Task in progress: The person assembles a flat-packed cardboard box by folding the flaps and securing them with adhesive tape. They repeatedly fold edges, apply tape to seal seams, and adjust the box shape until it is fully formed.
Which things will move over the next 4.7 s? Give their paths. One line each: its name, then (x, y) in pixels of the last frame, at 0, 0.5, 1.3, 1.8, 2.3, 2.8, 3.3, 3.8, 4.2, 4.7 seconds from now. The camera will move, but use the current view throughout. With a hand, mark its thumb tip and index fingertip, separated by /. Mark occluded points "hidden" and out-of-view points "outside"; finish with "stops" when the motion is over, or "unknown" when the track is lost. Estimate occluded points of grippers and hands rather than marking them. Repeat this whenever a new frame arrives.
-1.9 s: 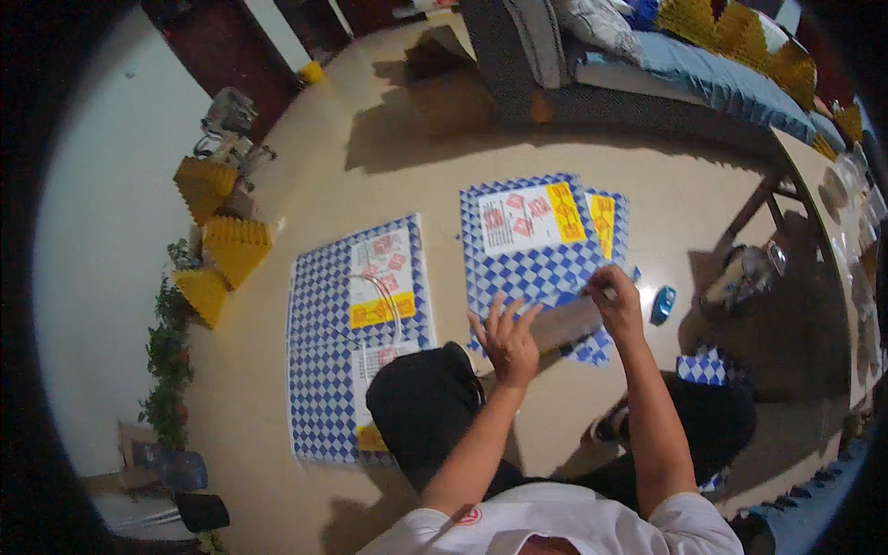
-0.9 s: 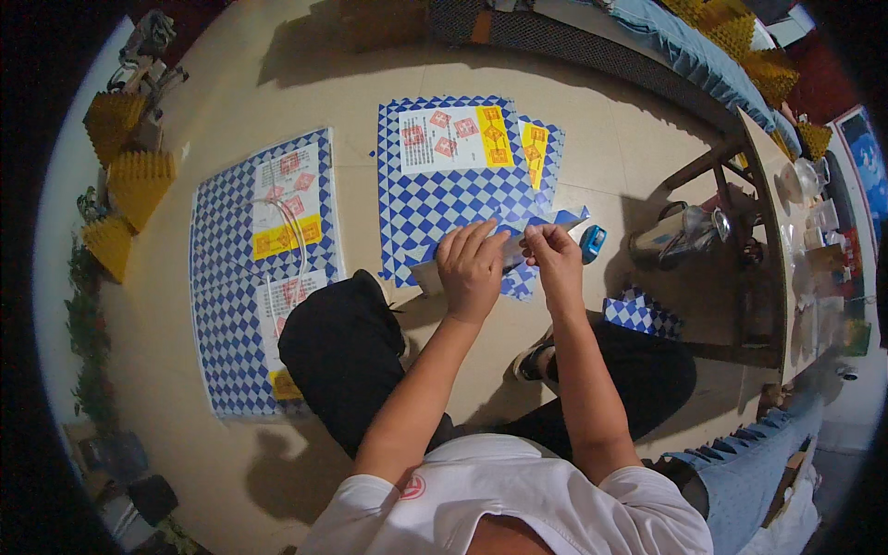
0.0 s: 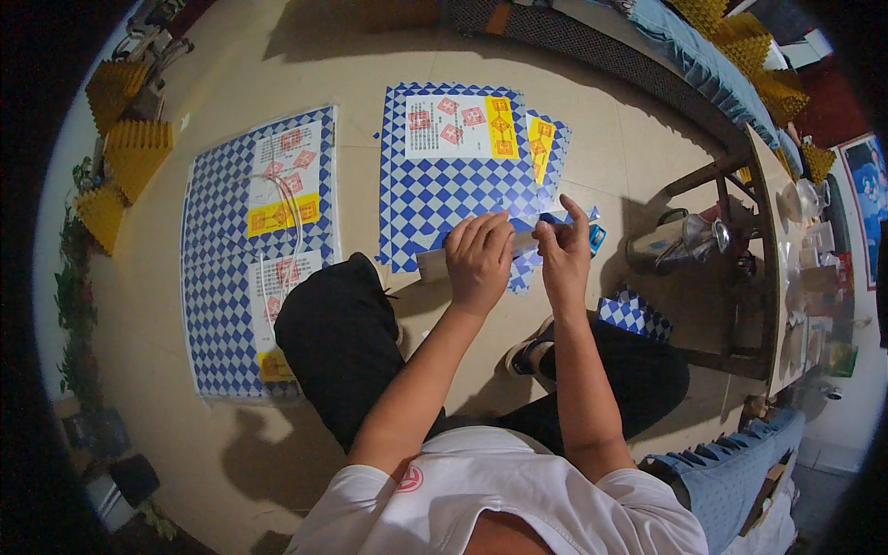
folded blue checkered paper packet: (522, 244) (525, 242) (516, 240) (484, 246) (510, 217) (502, 207) (499, 206) (500, 206) (504, 203) (508, 194)
left hand: (509, 235)/(510, 225) (511, 237)/(526, 216) (506, 236)/(520, 218) (434, 238)/(433, 222) (433, 228)/(441, 214) (414, 227)/(423, 209) (408, 222)/(416, 203) (407, 219)/(416, 203) (410, 215)/(420, 198) (437, 214)/(442, 200)
right hand: (540, 226)/(562, 199) (534, 229)/(556, 206) (525, 234)/(547, 203) (524, 224)/(539, 198) (544, 209)/(560, 183) (588, 257)/(591, 258) (588, 254)/(583, 257) (578, 263)/(575, 265) (577, 254)/(579, 257) (479, 220)/(482, 212)

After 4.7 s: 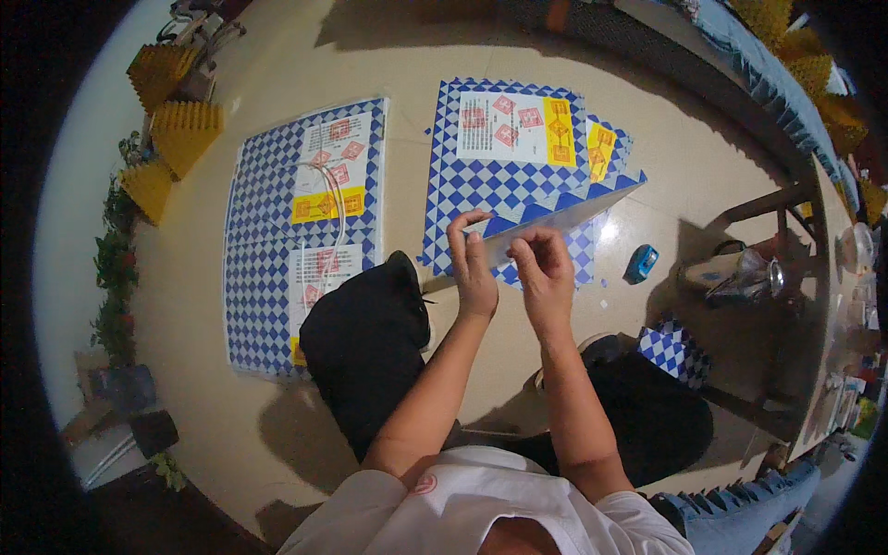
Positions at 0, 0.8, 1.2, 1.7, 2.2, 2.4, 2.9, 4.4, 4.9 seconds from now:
folded blue checkered paper packet: (552, 216) (565, 214) (563, 215) (561, 225) (536, 231) (529, 215) (500, 241) (530, 221) (538, 199)
left hand: (473, 232)/(481, 216) (483, 234)/(490, 218) (478, 233)/(488, 215) (478, 236)/(493, 219) (470, 224)/(469, 207) (387, 190)/(398, 176) (314, 152)/(332, 148) (516, 259)/(507, 238) (463, 270)/(469, 250)
right hand: (518, 243)/(522, 234) (507, 230)/(534, 203) (503, 228)/(527, 197) (503, 244)/(517, 211) (531, 247)/(555, 205) (604, 252)/(633, 226) (638, 292)/(632, 267) (563, 344)/(547, 320) (621, 315)/(626, 292)

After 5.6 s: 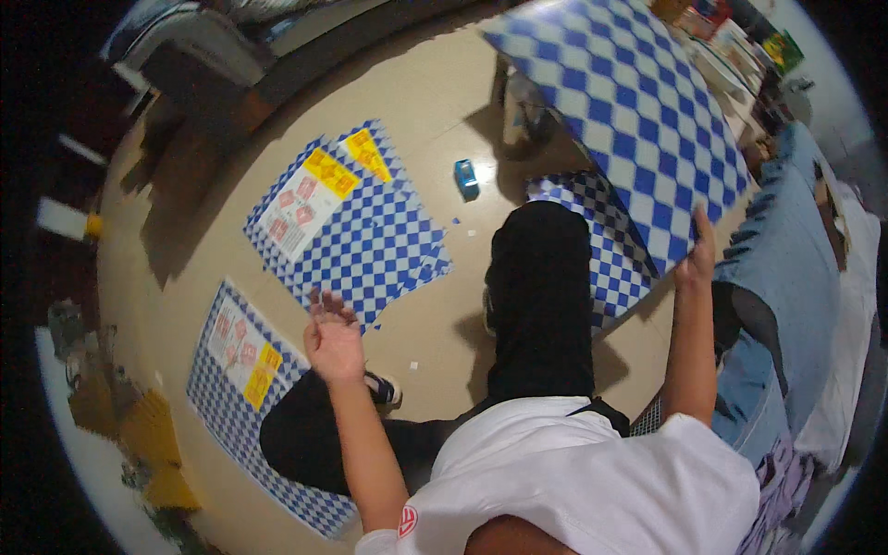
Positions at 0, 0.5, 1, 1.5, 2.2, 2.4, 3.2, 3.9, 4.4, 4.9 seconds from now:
folded blue checkered paper packet: (631, 118) (623, 248) (536, 191) stops
blue checkered paper sheet with label: (340, 233) (340, 233) (340, 233) (343, 243) (346, 238) (348, 237) (329, 213) (305, 307) (267, 212) (330, 218)
left hand: (310, 323)/(315, 290) (363, 336)/(365, 329) (361, 331)/(362, 331) (362, 346)/(351, 349) (355, 340)/(351, 341) (355, 336)/(353, 336) (309, 235)/(327, 230) (253, 283)/(245, 273) (298, 263)/(284, 253) (273, 273)/(236, 261)
right hand: (697, 205)/(684, 193) (641, 271)/(643, 271) (483, 169)/(480, 168) (448, 233)/(455, 221) (440, 225)/(444, 221) (431, 222)/(430, 216) (385, 314)/(371, 298) (376, 277)/(377, 259) (291, 256)/(287, 220) (371, 172)/(365, 177)

